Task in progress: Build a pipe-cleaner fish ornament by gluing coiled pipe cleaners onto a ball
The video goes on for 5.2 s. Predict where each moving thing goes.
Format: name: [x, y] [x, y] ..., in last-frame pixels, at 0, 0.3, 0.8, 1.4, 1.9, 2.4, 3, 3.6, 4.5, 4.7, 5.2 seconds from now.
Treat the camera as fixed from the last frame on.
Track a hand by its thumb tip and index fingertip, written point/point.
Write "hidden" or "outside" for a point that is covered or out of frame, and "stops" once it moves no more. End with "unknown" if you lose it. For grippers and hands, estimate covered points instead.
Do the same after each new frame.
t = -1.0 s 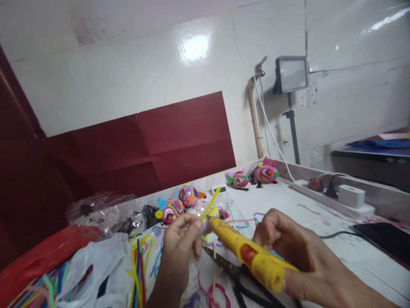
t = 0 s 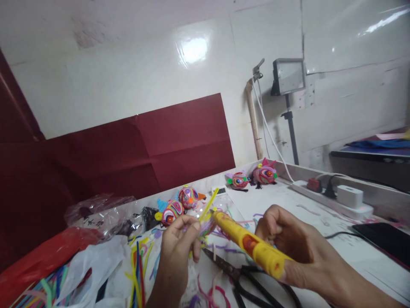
yellow hot glue gun: [251, 244] [251, 239] [246, 243] [256, 291] [261, 291] stops
clear half ball wrapped with pipe cleaners: [205, 221] [204, 219] [201, 219] [197, 218] [205, 221] [206, 220] [207, 218] [209, 223] [212, 233] [214, 230] [211, 231]
left hand: [199, 220]/[198, 226] [198, 220]/[196, 227] [191, 220]/[187, 221] [189, 220]/[185, 225] [201, 223]/[198, 231] [202, 222]/[199, 230] [199, 222]/[195, 230] [201, 224]/[193, 232] [215, 235]/[214, 237] [214, 231]/[212, 237] [213, 230]/[206, 237]
right hand: [269, 261]/[274, 237] [267, 257]/[272, 236] [258, 261]/[257, 242] [264, 301]/[258, 293] [208, 201]/[217, 207] [212, 205]/[223, 211] [213, 203]/[219, 209] [215, 211]/[212, 202] [213, 229]/[218, 229] [215, 229]/[214, 226] [215, 229]/[211, 226]

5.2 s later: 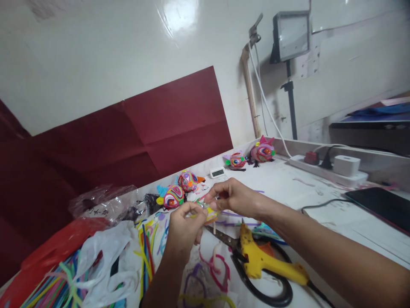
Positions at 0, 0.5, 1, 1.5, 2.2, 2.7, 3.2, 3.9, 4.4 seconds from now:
yellow hot glue gun: [255, 255] [255, 255] [255, 255] [251, 251] [256, 219] [256, 216] [255, 221] [253, 230] [255, 230]
clear half ball wrapped with pipe cleaners: [206, 210] [205, 210] [195, 204] [191, 201] [200, 202] [207, 203] stops
left hand: [209, 209]/[202, 216] [206, 208]/[198, 217] [190, 202]/[184, 211] [183, 198]/[178, 209] [194, 201]/[189, 211] [202, 205]/[198, 213] stops
right hand: [211, 208]/[206, 206] [208, 204]/[205, 203] [242, 235]/[235, 235] [273, 267]/[250, 253] [276, 241]/[265, 219] [275, 240]/[264, 215] [275, 244]/[262, 224] [271, 254]/[263, 228] [273, 253]/[265, 229]

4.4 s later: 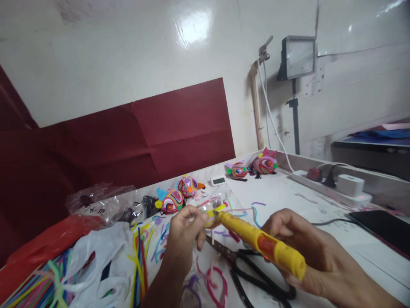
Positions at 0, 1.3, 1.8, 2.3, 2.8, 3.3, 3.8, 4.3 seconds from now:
yellow hot glue gun: [263, 243] [262, 256] [266, 268] [253, 283] [260, 284] stops
clear half ball wrapped with pipe cleaners: [212, 211] [213, 213] [208, 211] [209, 213] [211, 219] [210, 218] [213, 217] [226, 205]
left hand: [207, 212]/[203, 222] [208, 214]/[203, 223] [204, 212]/[196, 221] [203, 213]/[196, 221] [212, 221]/[205, 226] [215, 223]/[206, 225] [214, 220]/[208, 223] [229, 210]/[221, 210]
right hand: [282, 269]/[272, 242] [275, 272]/[275, 252] [285, 290]/[273, 265] [273, 297]/[261, 288] [223, 217]/[218, 204] [222, 215]/[212, 205] [225, 212]/[218, 207] [235, 202]/[234, 197]

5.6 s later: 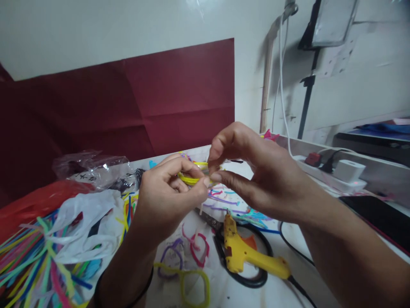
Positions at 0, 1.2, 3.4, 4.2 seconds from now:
clear half ball wrapped with pipe cleaners: [197, 170] [173, 156] hidden [159, 161]
light blue pipe cleaner: [255, 216] [255, 216] [238, 195] [188, 218]
left hand: [205, 183]/[201, 184] [172, 162]/[165, 165] unknown
right hand: [212, 173]/[209, 163] [228, 183]/[228, 178] [257, 202]/[254, 206] [185, 246]/[185, 242]

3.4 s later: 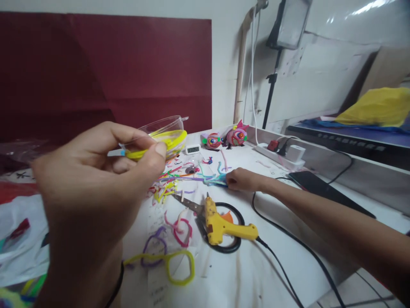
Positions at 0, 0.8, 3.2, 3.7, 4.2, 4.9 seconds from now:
clear half ball wrapped with pipe cleaners: hidden [136, 142] hidden [143, 134] [150, 145] [156, 155]
light blue pipe cleaner: [218, 178] [174, 200] [220, 154] [207, 164] stops
light pink pipe cleaner: [224, 159] [224, 159] hidden [221, 155] [228, 150] [220, 175]
right hand: [232, 185]/[229, 188] [168, 234]/[168, 231] [219, 144]/[217, 146] [220, 157]/[221, 155] [221, 146]/[221, 145] [215, 175]/[211, 177]

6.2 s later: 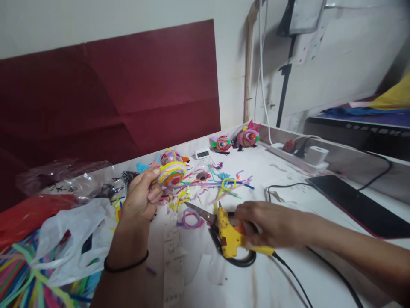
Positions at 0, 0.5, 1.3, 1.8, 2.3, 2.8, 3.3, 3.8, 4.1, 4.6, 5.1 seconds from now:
yellow hot glue gun: [231, 235] [231, 239] [221, 202] [224, 205] [223, 206] [222, 204] [223, 203] [220, 205] stops
clear half ball wrapped with pipe cleaners: [171, 172] [162, 170] [172, 177] [177, 176] [177, 175] [175, 175] stops
left hand: [162, 171]/[154, 176] [154, 171]/[149, 174] [168, 176]/[163, 180] [175, 179]/[170, 182] stops
right hand: [249, 239]/[241, 232] [245, 250]/[235, 240] [227, 230]/[211, 205] [228, 221]/[215, 209] [225, 219]/[215, 215] [229, 222]/[216, 214] [234, 224]/[220, 212] [234, 222]/[219, 213] [233, 222]/[221, 211] [230, 223]/[218, 217] [234, 224]/[221, 213]

